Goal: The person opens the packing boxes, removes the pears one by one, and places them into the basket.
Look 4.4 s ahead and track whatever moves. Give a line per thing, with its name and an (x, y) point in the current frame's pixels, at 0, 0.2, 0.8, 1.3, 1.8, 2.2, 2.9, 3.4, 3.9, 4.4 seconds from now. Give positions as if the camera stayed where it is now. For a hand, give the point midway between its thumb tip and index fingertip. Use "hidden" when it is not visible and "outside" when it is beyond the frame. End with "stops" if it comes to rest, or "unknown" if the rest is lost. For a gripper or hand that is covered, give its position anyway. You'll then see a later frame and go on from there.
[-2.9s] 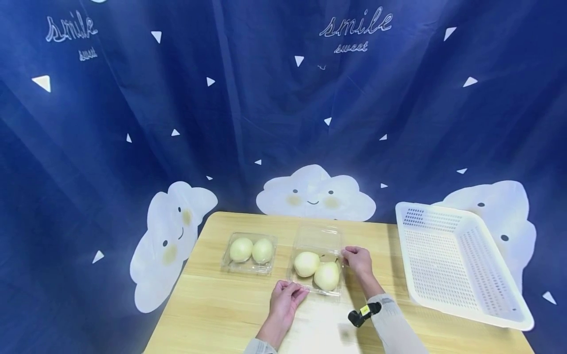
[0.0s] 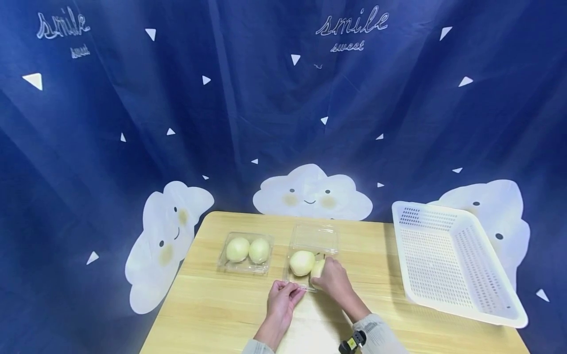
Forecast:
pale yellow pear: (320, 271) (320, 271) (321, 268) (327, 262) (339, 256) (351, 249) (381, 232) (402, 232) (417, 232) (423, 236)
right hand: (318, 274) (318, 275) (319, 271) (327, 259) (339, 252) (352, 244) (381, 228) (405, 226) (423, 226) (428, 230)

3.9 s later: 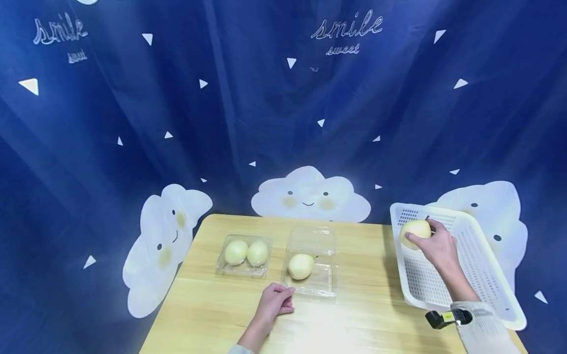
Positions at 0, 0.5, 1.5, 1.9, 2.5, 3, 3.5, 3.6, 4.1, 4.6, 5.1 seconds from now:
pale yellow pear: (415, 234) (422, 237) (421, 240) (421, 242) (417, 246) (413, 244) (410, 240) stops
left hand: (289, 292) (282, 281) (281, 277) stops
right hand: (420, 228) (426, 232) (426, 238) (426, 239) (420, 243) (416, 242) (415, 242) (417, 241) (411, 234) (402, 232) (383, 231)

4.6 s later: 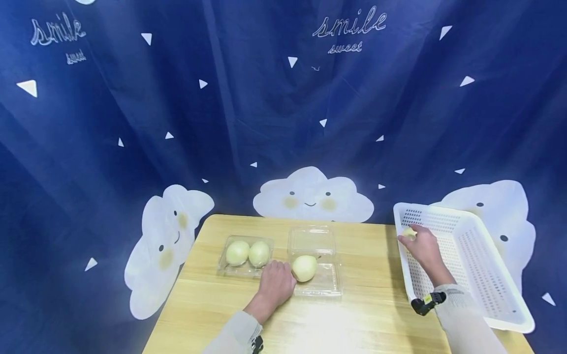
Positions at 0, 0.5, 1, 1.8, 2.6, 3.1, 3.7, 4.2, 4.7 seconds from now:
right hand: (406, 232) (387, 232) (361, 241) (330, 256) (315, 265) (310, 271) (306, 270) (301, 269) (307, 267)

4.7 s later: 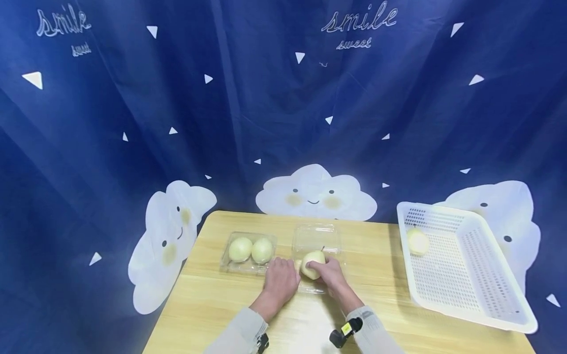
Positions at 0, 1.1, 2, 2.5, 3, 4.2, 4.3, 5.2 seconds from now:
pale yellow pear: (314, 265) (322, 258) (348, 248) (359, 246) (377, 241) (422, 233) (426, 232) (443, 239)
right hand: (310, 265) (320, 256) (346, 246) (357, 243) (376, 238) (423, 231) (425, 231) (446, 241)

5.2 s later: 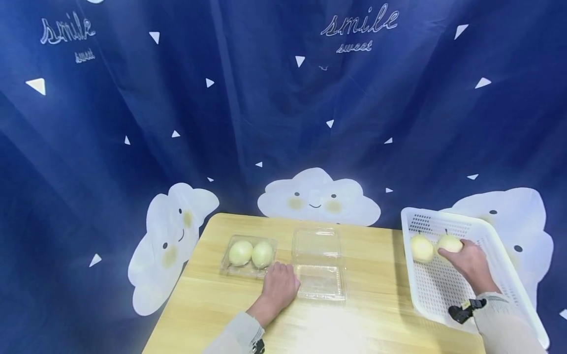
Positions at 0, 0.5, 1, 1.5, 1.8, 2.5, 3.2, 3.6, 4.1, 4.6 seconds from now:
pale yellow pear: (449, 247) (450, 255) (448, 256) (444, 255) (444, 254) (444, 255) (444, 257) stops
left hand: (289, 280) (289, 279) (290, 276) (290, 274) (290, 271) (292, 269) (289, 265) (286, 264) (281, 262) (272, 259)
right hand: (452, 249) (451, 261) (449, 260) (443, 262) (444, 263) (445, 262) (443, 264) (448, 262) (449, 244) (415, 232)

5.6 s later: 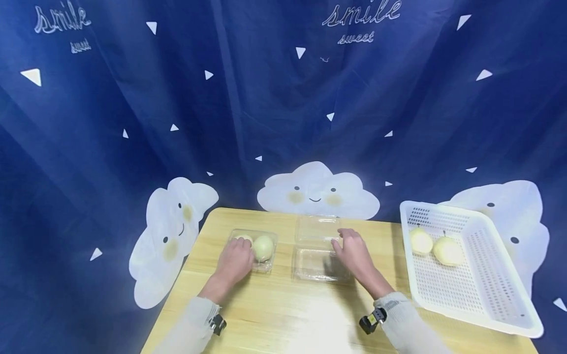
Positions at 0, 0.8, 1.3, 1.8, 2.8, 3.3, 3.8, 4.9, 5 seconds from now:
closed clear plastic box with two pears: (252, 250) (252, 250) (252, 250) (250, 250) (252, 252) (256, 258) (263, 265) (263, 272) (263, 273)
left hand: (247, 251) (233, 251) (221, 249) (219, 251) (221, 260) (224, 268) (231, 274) (234, 282) (234, 283)
right hand: (336, 236) (293, 247) (282, 249) (275, 257) (275, 265) (280, 269) (289, 274) (292, 281) (292, 281)

